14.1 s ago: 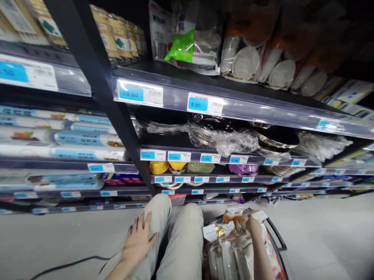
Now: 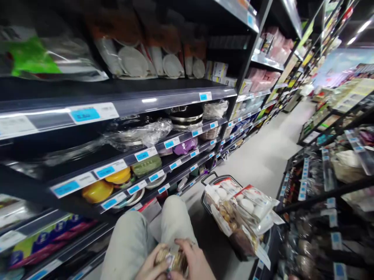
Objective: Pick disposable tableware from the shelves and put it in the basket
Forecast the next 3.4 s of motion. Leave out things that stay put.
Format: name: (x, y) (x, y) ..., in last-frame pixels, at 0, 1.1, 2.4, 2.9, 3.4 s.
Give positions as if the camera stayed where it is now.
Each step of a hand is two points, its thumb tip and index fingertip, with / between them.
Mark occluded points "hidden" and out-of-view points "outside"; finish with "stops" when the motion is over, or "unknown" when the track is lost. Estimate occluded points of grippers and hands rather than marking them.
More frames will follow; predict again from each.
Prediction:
clear toothpick jar: (171, 260) (251, 218) hidden (235, 220) hidden
left hand: (172, 257)/(171, 251) (133, 252)/(122, 241) (132, 249)/(121, 240) stops
right hand: (169, 276)/(172, 244) (246, 222)/(250, 213) unknown

